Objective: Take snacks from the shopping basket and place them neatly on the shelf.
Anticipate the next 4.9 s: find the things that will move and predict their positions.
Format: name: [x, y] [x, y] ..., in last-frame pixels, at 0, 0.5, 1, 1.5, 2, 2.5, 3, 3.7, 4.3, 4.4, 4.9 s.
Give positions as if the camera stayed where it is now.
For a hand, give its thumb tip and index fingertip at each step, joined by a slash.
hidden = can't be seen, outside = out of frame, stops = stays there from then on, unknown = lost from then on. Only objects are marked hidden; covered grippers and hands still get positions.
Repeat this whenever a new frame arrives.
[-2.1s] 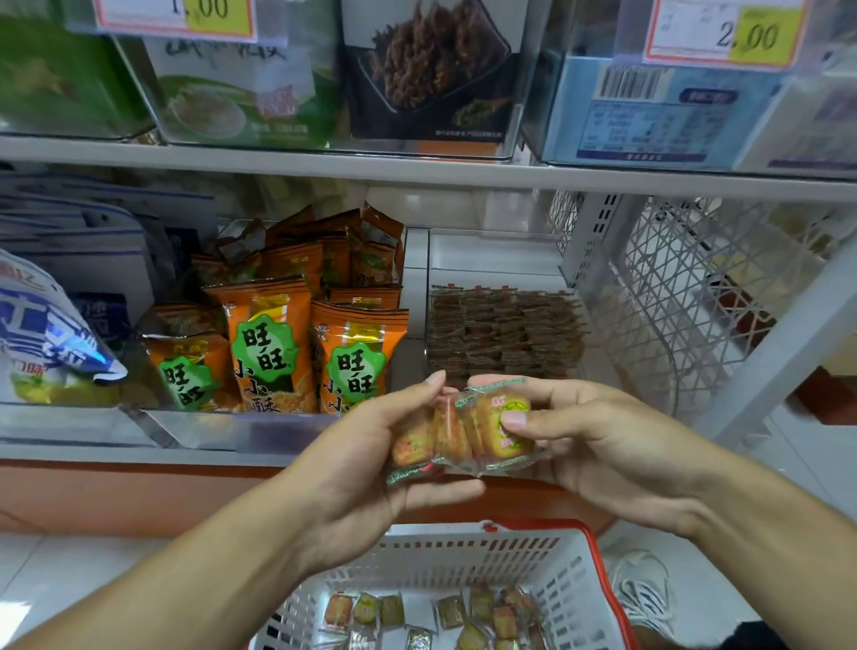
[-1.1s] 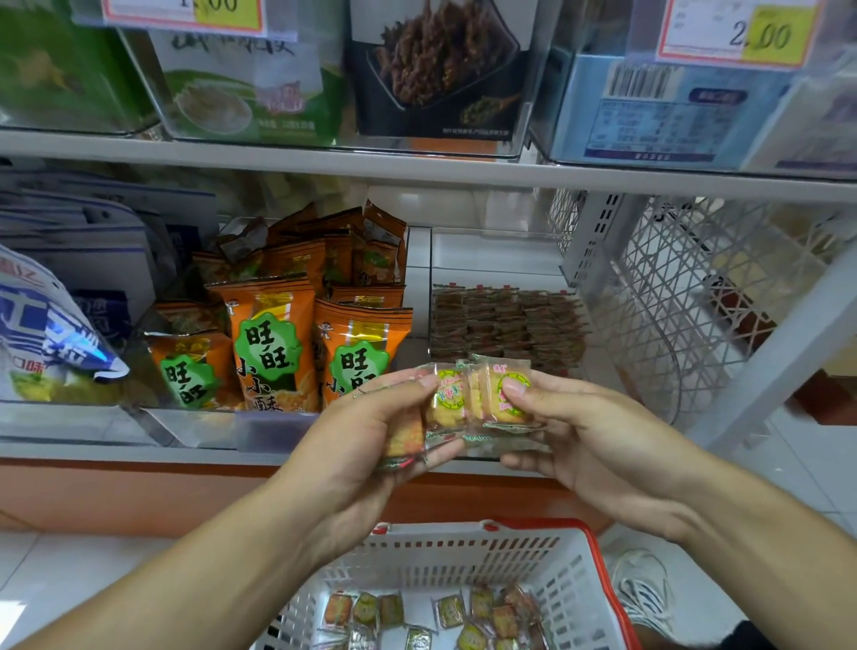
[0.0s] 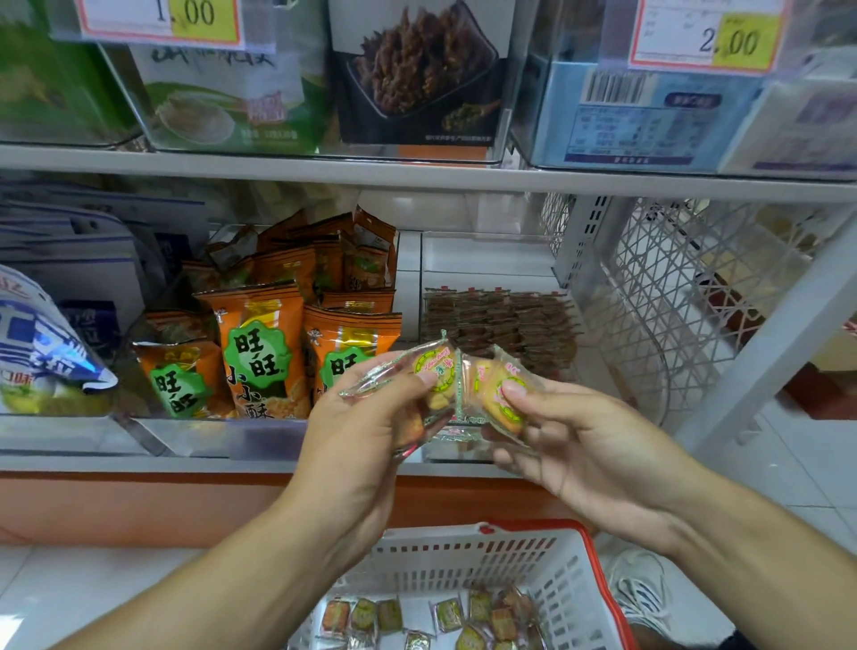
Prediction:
bunch of small wrapped snacks: [475, 389] [497, 388] [515, 390] [514, 388] [502, 404] [517, 382] [574, 346] hidden hidden hidden hidden
pair of small wrapped snacks: [407, 429] [438, 472] [452, 488] [469, 485] [466, 477] [476, 477] [478, 456] [459, 436] [459, 388] [459, 393] [496, 369]
left hand: [432, 379]/[427, 354] [463, 384]/[460, 401] [487, 408]/[497, 413] [470, 362]/[528, 404] [477, 368]/[513, 393] [480, 362]/[514, 400] [489, 352]/[496, 391] [432, 347]/[479, 387] [422, 357]/[468, 368] [416, 364]/[460, 368] [462, 376]/[441, 351]
right hand: [503, 401]/[469, 376] [504, 387]/[473, 371] [512, 384]/[495, 331] [513, 403]/[487, 332] [497, 425]/[475, 347] [511, 395]/[494, 334] [579, 361]/[576, 346] [545, 343]/[540, 302] [507, 371]/[480, 356] [504, 375]/[472, 363] [517, 371]/[497, 348]

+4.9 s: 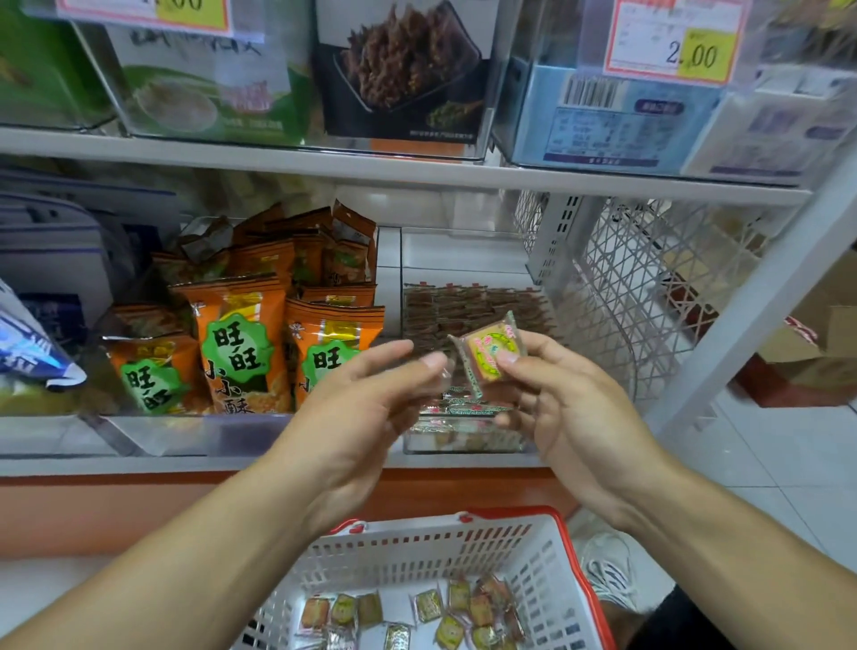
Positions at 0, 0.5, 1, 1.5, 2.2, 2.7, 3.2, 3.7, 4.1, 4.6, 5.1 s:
pair of small wrapped snacks: [479, 359] [463, 365] [474, 408] [472, 436] [570, 340] hidden hidden hidden hidden hidden hidden
left hand: [447, 365]/[425, 343] [471, 409]/[439, 320] [469, 359]/[487, 350] [488, 354]/[521, 395] [511, 396]/[485, 356] [502, 489]/[487, 380] [495, 502]/[488, 392] outside/[397, 602] outside/[335, 587] outside/[379, 609] [397, 618]/[396, 620]
right hand: [500, 359]/[480, 339] [495, 363]/[475, 361] [490, 400]/[449, 373] [490, 439]/[461, 407] [570, 351]/[553, 319] [564, 343]/[561, 342] [557, 354]/[556, 358] outside/[480, 629] [478, 648]/[480, 583] outside/[415, 596] outside/[398, 607]

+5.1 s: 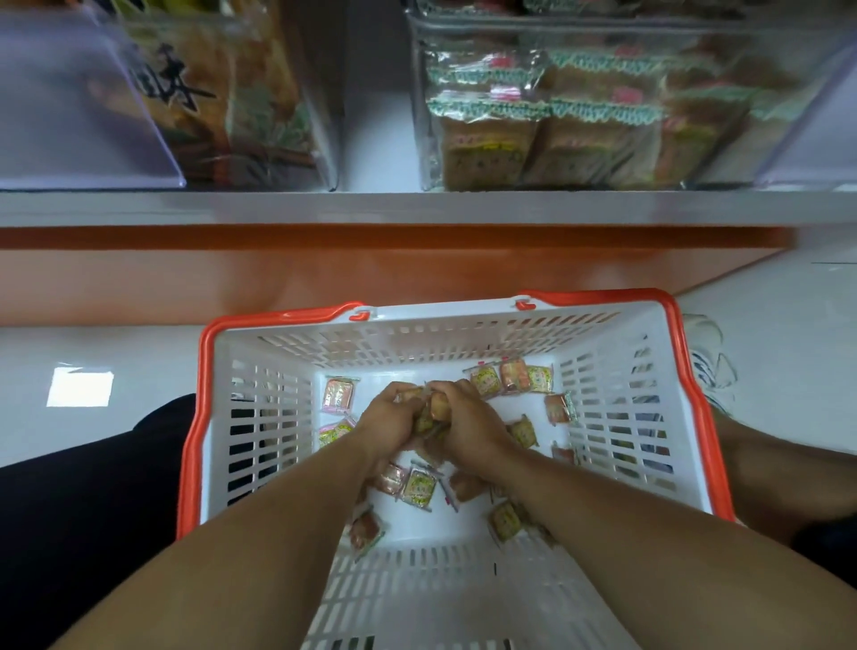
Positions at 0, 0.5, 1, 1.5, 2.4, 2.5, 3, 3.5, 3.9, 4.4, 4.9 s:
bunch of small wrapped snacks: [428, 413] [454, 422] hidden hidden hidden hidden hidden hidden hidden hidden outside
left hand: [424, 397]/[424, 397] [461, 370]/[467, 402] unknown
right hand: [420, 439]/[426, 385] [449, 445]/[459, 401] unknown

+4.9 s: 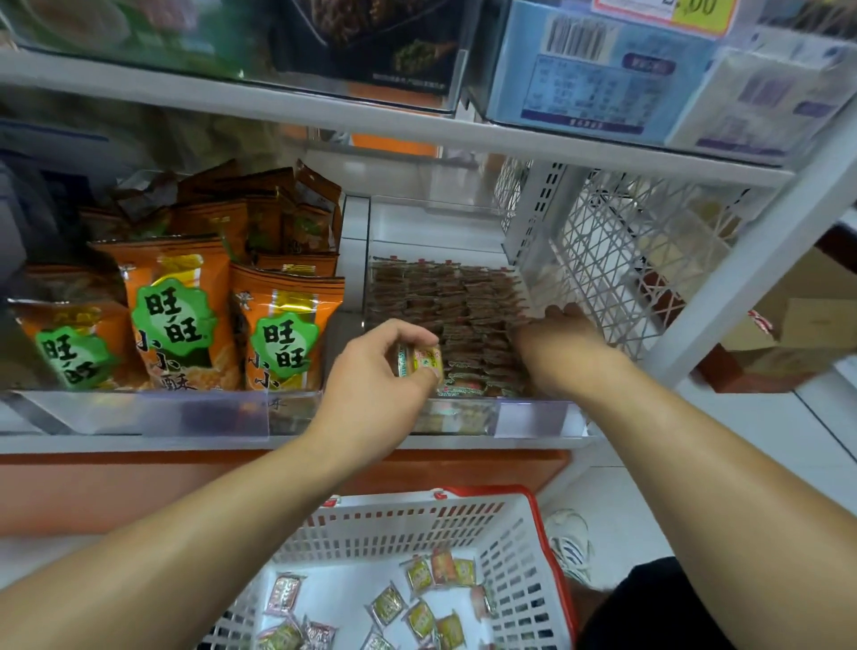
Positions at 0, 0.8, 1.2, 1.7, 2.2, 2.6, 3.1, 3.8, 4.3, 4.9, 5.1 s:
bunch of small wrapped snacks: [522, 338] [536, 371] [527, 367] hidden hidden hidden hidden hidden hidden hidden hidden
small yellow-label snack packet: [420, 360] [418, 361] [418, 363] [455, 360] [469, 358] [546, 370] hidden hidden hidden hidden hidden
bunch of small wrapped snacks: hidden hidden hidden hidden hidden hidden hidden hidden outside [353, 635] [354, 636]
left hand: [434, 366]/[439, 343] [441, 365]/[441, 348] [437, 367]/[441, 349] [441, 361]/[449, 303] [480, 365]/[469, 312] [477, 441]/[476, 357] [465, 453]/[469, 368] outside/[302, 640] outside/[318, 608] outside/[335, 629] outside
right hand: [535, 356]/[524, 340] [552, 359]/[529, 358] [556, 358]/[536, 356] [508, 325]/[494, 310] [485, 366]/[480, 356] [567, 372]/[536, 370] [550, 382]/[547, 379] outside/[438, 631] outside/[387, 586] outside/[364, 590] outside/[367, 611]

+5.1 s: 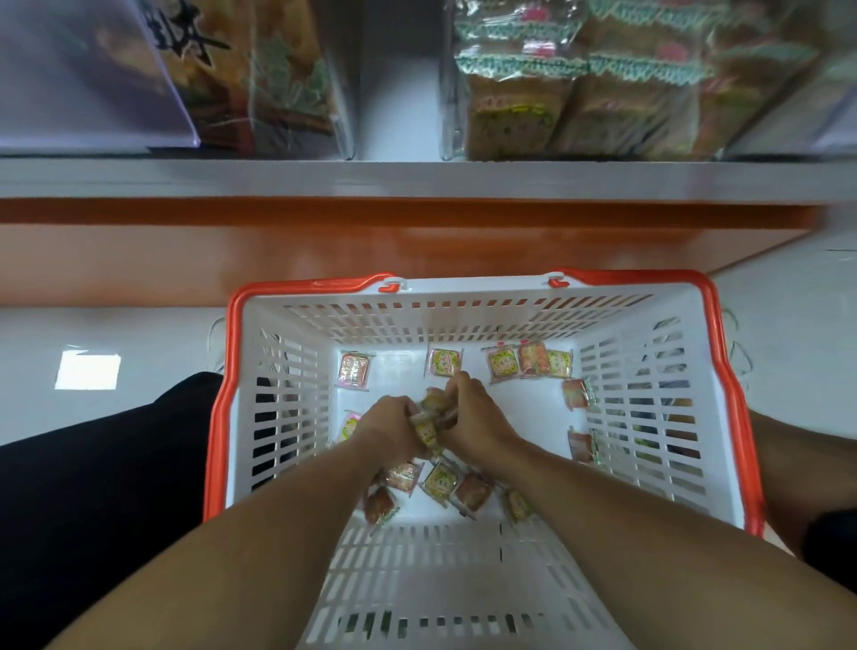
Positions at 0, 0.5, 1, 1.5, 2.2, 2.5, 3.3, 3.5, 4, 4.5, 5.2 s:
bunch of small wrapped snacks: [431, 415] [436, 412] [429, 438] [447, 406] hidden hidden hidden hidden hidden hidden hidden
left hand: [434, 459]/[421, 426] [435, 463]/[426, 439] [431, 487]/[429, 455] [421, 426]/[412, 419] unknown
right hand: [428, 430]/[445, 396] [440, 438]/[435, 390] [434, 435]/[424, 387] [493, 423]/[474, 379] unknown

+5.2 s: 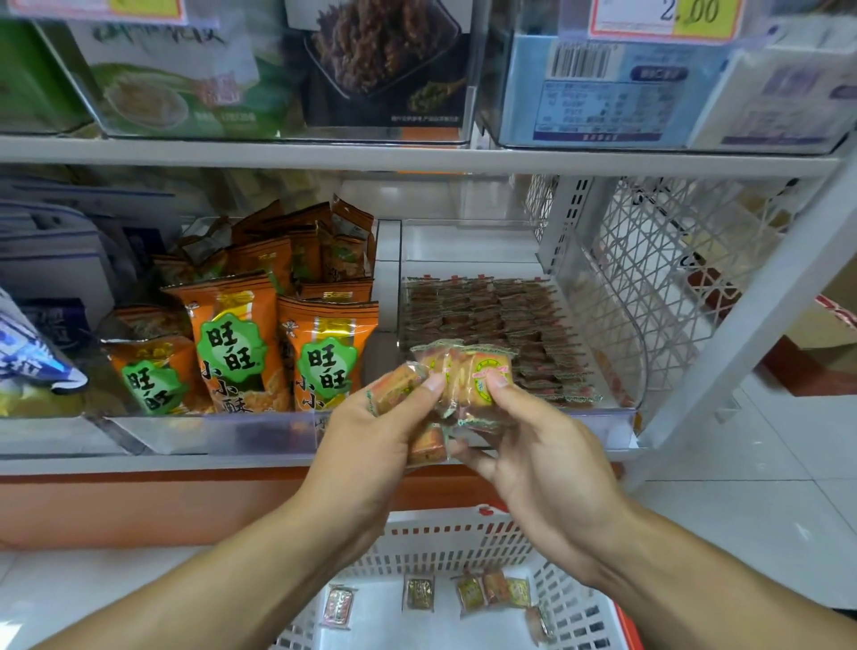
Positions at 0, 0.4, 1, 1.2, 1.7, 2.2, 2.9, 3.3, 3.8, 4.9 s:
bunch of small wrapped snacks: [463, 379] [466, 342] [422, 287] [424, 279] [425, 275] [423, 277] [415, 272] stops
pair of small wrapped snacks: [403, 402] [404, 375] [419, 365] [417, 365] [415, 366] [422, 401] [398, 357] [437, 384] [454, 377] [430, 298]
left hand: [443, 377]/[457, 366] [428, 351]/[438, 334] [441, 339]/[417, 316] [443, 342]/[414, 319] [440, 341]/[403, 311] [424, 324]/[417, 327] [345, 308]/[404, 315] [405, 336]/[442, 348] [408, 361]/[447, 354] [433, 367]/[402, 303]
right hand: [482, 380]/[441, 370] [460, 350]/[468, 312] [422, 303]/[413, 255] [422, 279]/[430, 236] [431, 273]/[444, 251] [428, 284]/[432, 251] [450, 386]/[459, 351] [490, 387]/[448, 388] [470, 387]/[468, 348] [440, 297]/[430, 296]

